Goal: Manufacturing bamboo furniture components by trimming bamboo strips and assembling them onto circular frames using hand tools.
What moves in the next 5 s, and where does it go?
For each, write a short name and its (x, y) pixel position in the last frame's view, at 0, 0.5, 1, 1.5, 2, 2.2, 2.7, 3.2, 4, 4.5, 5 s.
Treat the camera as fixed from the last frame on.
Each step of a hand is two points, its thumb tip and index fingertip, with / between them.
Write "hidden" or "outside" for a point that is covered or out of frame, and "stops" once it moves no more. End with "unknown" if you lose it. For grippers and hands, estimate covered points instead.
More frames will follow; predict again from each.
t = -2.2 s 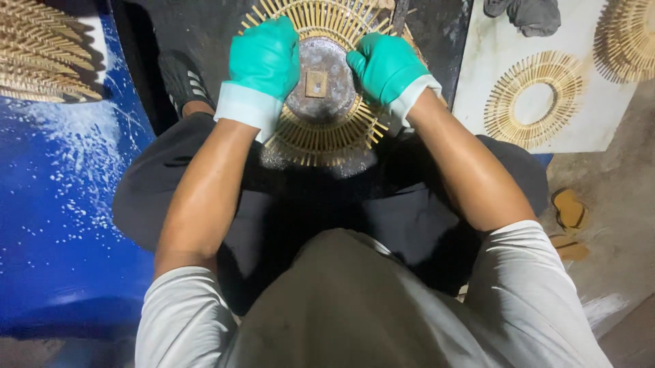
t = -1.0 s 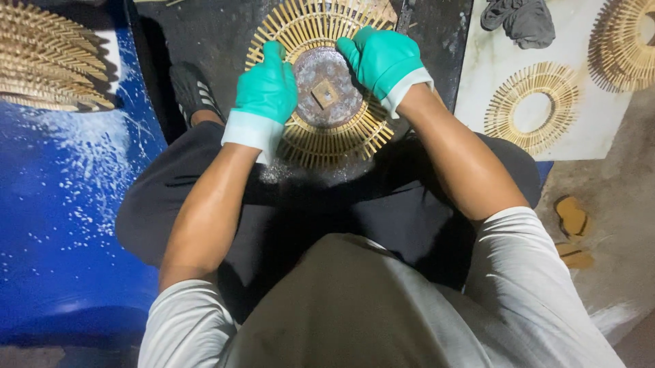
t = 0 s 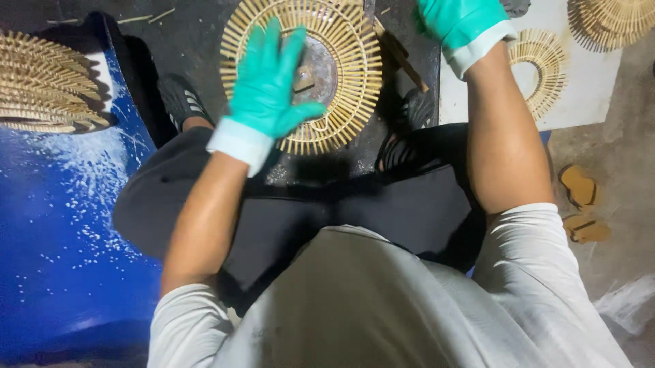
spoked bamboo ring frame: (302, 72) (290, 76) (182, 48) (267, 76) (272, 75) (274, 76) (273, 84) (237, 71) (284, 87) (284, 87) (281, 77)
brown metal disc with square peg: (307, 75) (281, 76) (275, 82) (275, 82) (275, 82) (275, 82) (275, 82) (281, 82) (286, 95) (282, 95) (279, 82)
long dark metal blade: (369, 12) (369, 12) (369, 12) (369, 12) (369, 12) (369, 12) (369, 12) (369, 12) (369, 12) (369, 12) (356, 68)
left hand: (319, 112)/(298, 30) (312, 150)/(334, 115) (98, 104)/(84, 68) (204, 107)/(197, 95) (274, 106)/(234, 58) (308, 121)/(286, 39) (284, 97)/(262, 75) (231, 93)/(229, 74) (210, 90)/(207, 86) (269, 99)/(221, 67) (305, 115)/(273, 59)

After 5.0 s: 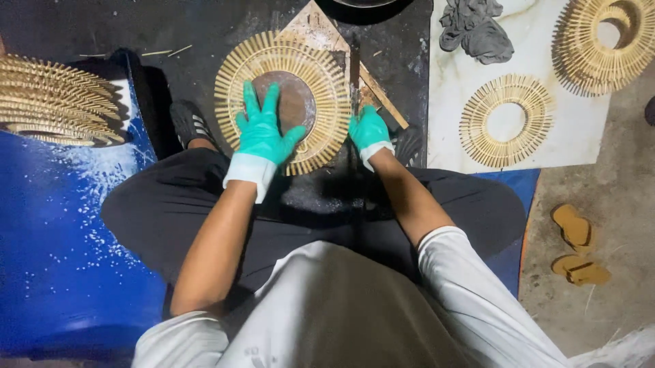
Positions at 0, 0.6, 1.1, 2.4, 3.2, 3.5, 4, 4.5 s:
spoked bamboo ring frame: (283, 102) (291, 104) (292, 105) (293, 98) (294, 92) (288, 99) stops
brown metal disc with square peg: (281, 106) (291, 105) (292, 106) (295, 96) (297, 88) (292, 95) stops
long dark metal blade: (355, 97) (377, 108) (393, 96) (384, 59) (370, 167) (365, 163) (367, 168) (360, 176)
flat bamboo stick: (383, 95) (383, 95) (372, 77) (360, 110) (354, 206) (348, 217) (352, 216) (352, 220)
left hand: (302, 136)/(276, 87) (306, 142)/(295, 85) (310, 138)/(302, 90) (314, 130)/(295, 76) (316, 121)/(295, 69) (314, 124)/(293, 69) (312, 120)/(287, 69) (310, 125)/(287, 73)
right hand: (352, 119)/(363, 114) (376, 121)/(376, 117) (383, 94)/(390, 95) (383, 95)/(404, 86) (373, 170)/(380, 144) (367, 174)/(370, 148) (364, 175)/(368, 151) (359, 175)/(364, 150)

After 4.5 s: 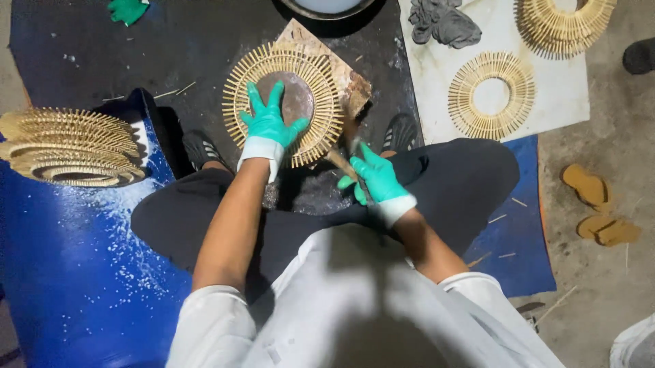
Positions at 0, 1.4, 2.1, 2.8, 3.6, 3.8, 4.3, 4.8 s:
long dark metal blade: (359, 164) (377, 79) (418, 129) (416, 145) (408, 137) (402, 137) (412, 141) (410, 155)
flat bamboo stick: (342, 164) (346, 105) (336, 131) (339, 138) (337, 134) (336, 132) (339, 133) (337, 139)
left hand: (306, 125)/(279, 82) (303, 140)/(288, 87) (307, 131)/(290, 81) (299, 134)/(300, 92) (298, 131)/(298, 95) (302, 132)/(293, 87) (302, 137)/(294, 90) (294, 141)/(299, 98)
right hand: (357, 161)/(359, 139) (362, 98)/(377, 90) (351, 125)/(344, 116) (353, 128)/(346, 120) stops

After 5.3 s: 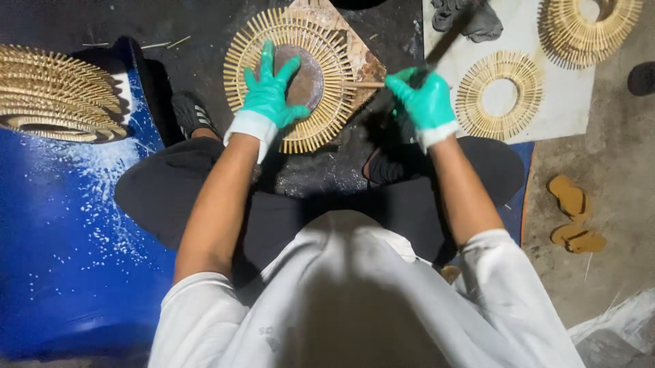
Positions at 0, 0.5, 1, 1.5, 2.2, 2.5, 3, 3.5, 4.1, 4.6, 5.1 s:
spoked bamboo ring frame: (291, 81) (296, 82) (287, 83) (293, 84) (302, 100) (301, 108) (294, 104) (296, 107) (291, 99) (292, 102) (301, 107)
brown metal disc with square peg: (292, 81) (295, 85) (291, 84) (292, 87) (303, 105) (302, 113) (293, 108) (298, 109) (289, 105) (289, 108) (296, 112)
long dark metal blade: (435, 56) (404, 55) (371, 138) (418, 65) (356, 77) stops
flat bamboo stick: (366, 85) (355, 85) (358, 159) (376, 64) (379, 83) (381, 91) (383, 104) stops
left hand: (308, 119)/(298, 59) (298, 125)/(308, 72) (307, 116)/(293, 60) (262, 102)/(227, 71) (219, 105)/(238, 113) (218, 104)/(238, 115) (245, 104)/(226, 96) (295, 111)/(256, 61) (268, 114)/(216, 89) (258, 100)/(217, 87) (281, 98)/(248, 62)
right hand: (389, 81)/(394, 78) (375, 77)/(391, 73) (372, 134)/(360, 134) (405, 75)/(403, 86) (364, 111)/(369, 104) (376, 104)/(383, 101) (374, 71)/(383, 79) (340, 79)/(354, 84) (396, 73)/(406, 81) (401, 62)/(408, 70) (354, 54)/(365, 59)

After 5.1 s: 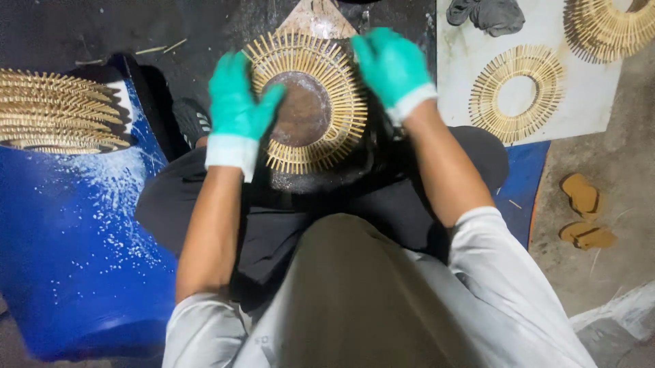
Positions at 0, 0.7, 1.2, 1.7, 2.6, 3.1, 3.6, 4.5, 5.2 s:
spoked bamboo ring frame: (301, 102) (293, 103) (294, 113) (313, 107) (315, 96) (313, 91) (309, 90) (311, 84) (309, 89)
brown metal disc with square peg: (296, 108) (299, 110) (301, 122) (311, 118) (312, 105) (308, 98) stops
left hand: (279, 93)/(240, 55) (303, 105)/(279, 50) (309, 111)/(287, 50) (307, 113)/(285, 55) (300, 105)/(261, 53) (300, 108)/(257, 53) (305, 111)/(260, 51) (306, 107)/(260, 44) (309, 114)/(261, 54)
right hand: (357, 44)/(370, 48) (308, 45)/(326, 48) (330, 76)/(348, 83) (325, 52)/(341, 56) (368, 18)/(378, 22) (346, 48)/(365, 54) (346, 54)/(366, 59) (355, 51)/(377, 67) (338, 44)/(359, 49)

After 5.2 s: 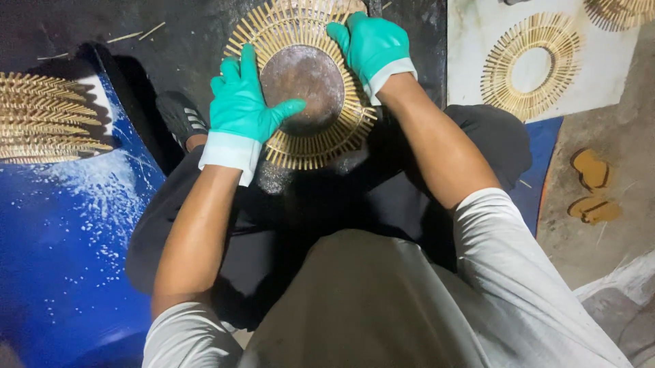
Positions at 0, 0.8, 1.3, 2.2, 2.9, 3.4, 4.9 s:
spoked bamboo ring frame: (301, 86) (298, 92) (299, 90) (302, 94) (339, 83) (266, 87) (273, 31)
brown metal disc with square peg: (302, 90) (300, 97) (299, 95) (321, 97) (287, 72) stops
long dark metal blade: (364, 29) (364, 29) (364, 29) (364, 29) (364, 29) (364, 29) (397, 129)
flat bamboo stick: (404, 107) (404, 107) (404, 107) hidden hidden (363, 75) (376, 96)
left hand: (301, 113)/(244, 47) (301, 114)/(244, 45) (295, 108)/(232, 49) (221, 89)/(260, 94) (328, 97)/(330, 76) (301, 108)/(259, 45) (299, 72)/(243, 23)
right hand: (331, 32)/(354, 37) (336, 42)/(356, 52) (357, 44)/(379, 56) (338, 51)/(349, 57) (372, 48)/(367, 60) (342, 98)/(353, 85) (407, 113)/(387, 110)

